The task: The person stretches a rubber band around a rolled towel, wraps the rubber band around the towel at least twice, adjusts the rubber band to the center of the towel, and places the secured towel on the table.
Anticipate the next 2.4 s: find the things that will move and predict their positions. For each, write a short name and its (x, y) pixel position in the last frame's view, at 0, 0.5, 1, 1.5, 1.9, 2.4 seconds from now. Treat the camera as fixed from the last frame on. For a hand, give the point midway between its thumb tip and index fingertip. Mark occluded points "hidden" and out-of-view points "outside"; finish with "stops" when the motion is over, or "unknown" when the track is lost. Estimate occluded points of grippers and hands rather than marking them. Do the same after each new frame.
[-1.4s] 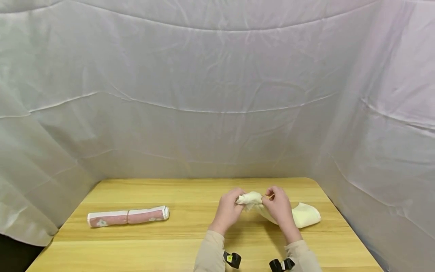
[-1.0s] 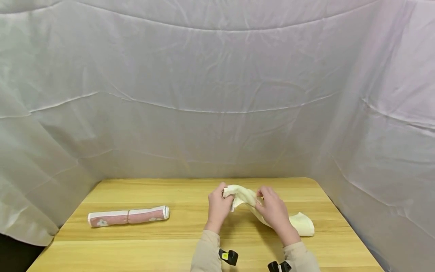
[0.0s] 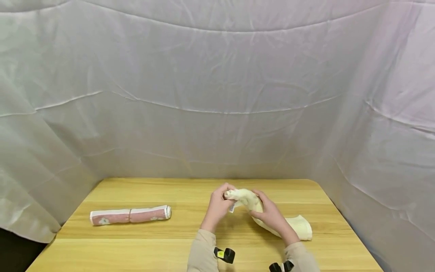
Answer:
pale yellow rolled towel: (258, 208) (260, 198) (262, 197) (262, 197) (259, 201) (255, 206)
right hand: (251, 200) (261, 197) (265, 195) (261, 195) (253, 194) (254, 198)

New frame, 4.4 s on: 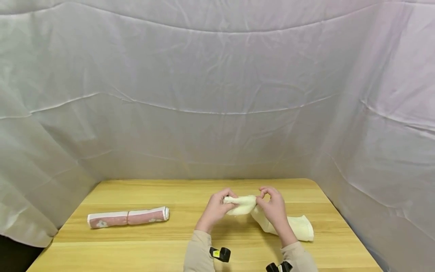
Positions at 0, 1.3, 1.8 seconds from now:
right hand: (261, 198) (251, 196) (254, 202)

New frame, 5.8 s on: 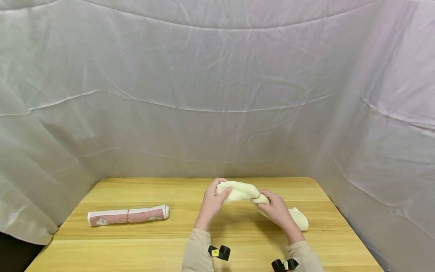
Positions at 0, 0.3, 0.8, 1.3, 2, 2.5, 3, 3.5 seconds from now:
tan rubber band: (258, 196) (260, 194) (256, 197) (249, 195) (252, 193) (256, 193) (267, 196) (257, 202)
left hand: (232, 186) (239, 189) (251, 197) (243, 196) (248, 197) (246, 196) (250, 203) (244, 200)
right hand: (256, 198) (261, 196) (259, 198) (253, 198) (253, 198) (259, 203) (269, 197) (259, 198)

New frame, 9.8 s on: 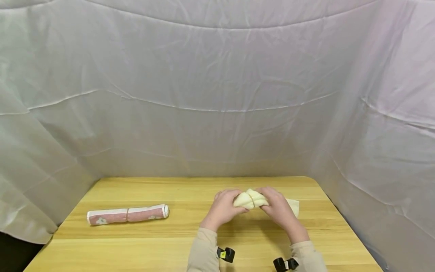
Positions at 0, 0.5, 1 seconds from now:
left hand: (249, 204) (243, 198) (244, 195)

